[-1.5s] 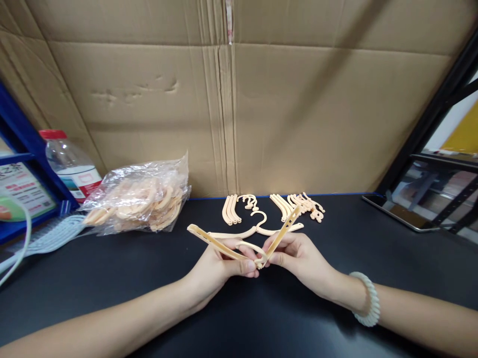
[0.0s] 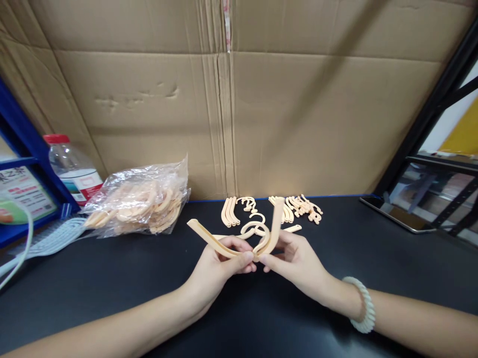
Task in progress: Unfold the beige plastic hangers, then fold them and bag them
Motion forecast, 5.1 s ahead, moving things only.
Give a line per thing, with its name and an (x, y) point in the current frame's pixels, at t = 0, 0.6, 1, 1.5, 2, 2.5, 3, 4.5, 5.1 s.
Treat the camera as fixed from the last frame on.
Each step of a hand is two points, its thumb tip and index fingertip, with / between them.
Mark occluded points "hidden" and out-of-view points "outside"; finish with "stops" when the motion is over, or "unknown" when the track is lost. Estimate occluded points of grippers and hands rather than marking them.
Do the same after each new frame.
beige plastic hanger: (255, 253) (252, 219) (258, 234) (257, 239) stops
beige hanger arm: (223, 215) (223, 215) (223, 215) (223, 215) (223, 215) (223, 215) (223, 215) (215, 215) (214, 217)
beige hanger hook: (243, 201) (243, 201) (243, 201) (243, 201) (243, 201) (243, 201) (243, 201) (240, 199) (256, 201)
left hand: (259, 255)/(251, 255) (221, 209)/(222, 208) (219, 236)/(215, 233) (214, 246)/(212, 246) (215, 246)/(217, 245) (214, 242)/(218, 245) (213, 242)/(217, 245) (217, 221)/(225, 225) (219, 217)/(215, 215)
right hand: (259, 257)/(259, 252) (292, 233)/(291, 231) (301, 233)/(298, 237) (297, 234)/(296, 236) (292, 239)/(286, 231) (293, 241)/(298, 240) (296, 239)/(300, 240) (245, 210)/(242, 211) (262, 197)/(262, 201)

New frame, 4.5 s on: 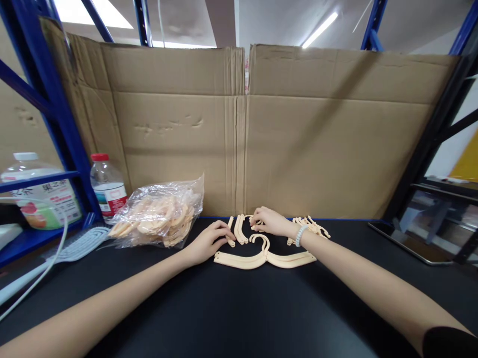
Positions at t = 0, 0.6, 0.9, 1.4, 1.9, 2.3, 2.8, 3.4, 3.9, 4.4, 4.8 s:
beige hanger arm: (229, 232) (227, 234) (222, 231) (241, 227) (259, 271) (257, 273) (256, 277) (258, 281) (258, 286) (258, 289) (255, 280)
beige hanger hook: (251, 218) (270, 221) (280, 252) (295, 236) (299, 257) (290, 254) (288, 253) (289, 253) (290, 256) stops
left hand: (228, 238)/(236, 243) (230, 234)/(227, 231) (223, 232)/(221, 226) (238, 236)/(239, 232) (265, 279)/(255, 280) (266, 282)/(258, 283) (268, 285)/(260, 287) (271, 291)/(261, 290) (273, 294)/(261, 296) (273, 298)/(259, 300) (274, 296)/(260, 294)
right hand: (254, 229)/(252, 229) (273, 217)/(273, 221) (290, 248)/(289, 252) (291, 259)/(289, 259) (285, 278)/(287, 281) (283, 272)/(281, 281) (282, 271)/(281, 280) (282, 272)/(285, 281) (281, 275)/(285, 284) (280, 276)/(287, 285) (278, 278)/(288, 285)

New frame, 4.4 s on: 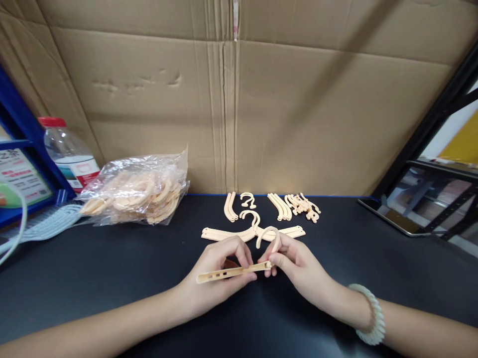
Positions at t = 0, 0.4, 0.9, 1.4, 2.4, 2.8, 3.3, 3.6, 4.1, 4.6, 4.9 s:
beige hanger arm: (232, 272) (231, 262) (234, 244) (235, 242) (225, 234) (224, 234) (219, 236) (222, 241) stops
beige hanger hook: (276, 237) (275, 236) (273, 232) (276, 232) (260, 225) (258, 223) (254, 230) (257, 237) (248, 246) stops
beige hanger arm: (277, 206) (277, 206) (277, 206) (277, 206) (273, 202) (270, 203) (267, 214) (280, 228) (277, 229) (279, 236) (279, 244)
left hand: (257, 272)/(243, 275) (258, 270)/(243, 269) (255, 252)/(243, 246) (263, 260)/(251, 249) (259, 254)/(255, 248) (260, 254)/(254, 250) (259, 257)/(252, 250) (260, 260)/(254, 254) (263, 268)/(256, 264) (262, 274)/(256, 268) (260, 272)/(254, 267)
right hand: (265, 252)/(273, 259) (263, 253)/(274, 260) (262, 253)/(273, 261) (260, 258)/(265, 262) (283, 210)/(276, 215) (285, 214)/(277, 214) (270, 244)/(266, 223) (265, 254)/(264, 246) (264, 258)/(261, 244) (262, 260)/(261, 254) (261, 267)/(259, 260)

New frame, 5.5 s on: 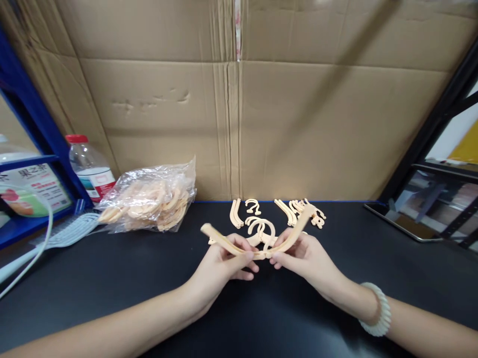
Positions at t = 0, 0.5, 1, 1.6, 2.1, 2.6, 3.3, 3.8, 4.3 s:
beige hanger arm: (230, 248) (230, 237) (234, 250) (237, 247) (237, 245) stops
beige hanger hook: (268, 228) (266, 215) (261, 223) stops
beige hanger arm: (294, 237) (285, 243) (287, 250) (288, 250) stops
left hand: (261, 253)/(250, 254) (222, 236)/(219, 229) (223, 247)/(220, 248) (227, 245)/(225, 247) (227, 242)/(226, 245) (226, 243)/(227, 245) (224, 237)/(225, 241) (233, 208)/(231, 203) unknown
right hand: (272, 256)/(277, 248) (297, 242)/(299, 236) (298, 249)/(304, 246) (300, 251)/(308, 250) (302, 245)/(304, 244) (303, 246)/(304, 243) (299, 238)/(304, 238) (265, 204)/(262, 206) (246, 207)/(247, 204)

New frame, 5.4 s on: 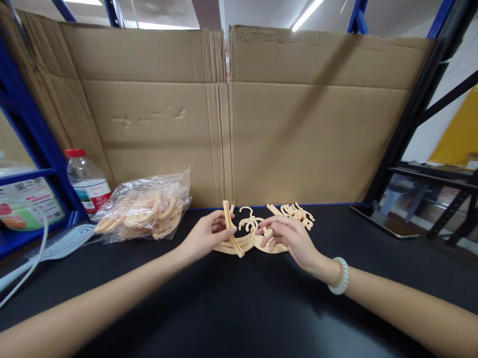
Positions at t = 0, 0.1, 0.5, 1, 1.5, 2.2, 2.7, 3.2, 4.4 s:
beige hanger arm: (230, 231) (234, 240) (231, 252) (227, 244) (229, 256) (230, 259) (228, 250) (222, 248) (217, 249)
beige hanger hook: (261, 228) (259, 230) (261, 222) (261, 228) (258, 229) (261, 232) (255, 235) (258, 234) (247, 240)
beige hanger arm: (276, 213) (276, 213) (276, 213) (276, 213) (276, 213) (276, 213) (276, 213) (272, 212) (262, 218)
left hand: (235, 229)/(235, 219) (239, 238)/(236, 234) (238, 259)/(234, 260) (235, 251)/(231, 253) (240, 261)/(237, 265) (243, 265)/(238, 268) (254, 265)/(244, 256) (254, 260)/(250, 260) (252, 262)/(245, 260)
right hand: (268, 225)/(261, 227) (263, 234)/(258, 232) (260, 245)/(260, 235) (259, 246)/(259, 251) (257, 245)/(263, 252) (256, 247)/(264, 254) (252, 256)/(259, 263) (278, 223)/(274, 223) (268, 238)/(268, 219)

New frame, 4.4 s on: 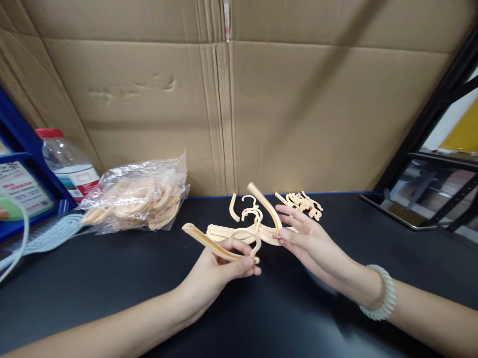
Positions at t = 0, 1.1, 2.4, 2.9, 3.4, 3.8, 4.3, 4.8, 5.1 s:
beige hanger arm: (217, 250) (221, 253) (220, 254) (218, 250) (216, 245) (216, 219) (225, 243) (228, 246) (230, 246)
beige hanger hook: (255, 238) (245, 251) (243, 251) (254, 246) (259, 227) (259, 200) (264, 219) (257, 217) (257, 217)
beige hanger arm: (270, 209) (279, 234) (276, 243) (272, 236) (287, 242) (279, 229) (283, 247) stops
left hand: (260, 260)/(251, 257) (262, 271)/(258, 267) (260, 273)/(256, 270) (261, 267)/(253, 263) (255, 252)/(245, 253) (218, 223)/(215, 216) (219, 242)/(214, 237) (222, 246)/(218, 246) (224, 246)/(219, 246)
right hand: (278, 232)/(275, 210) (261, 262)/(260, 260) (260, 270)/(257, 265) (260, 268)/(257, 263) (263, 261)/(266, 252) (293, 232)/(296, 227) (304, 242)/(305, 241) (303, 246)/(308, 245) (304, 245)/(310, 244)

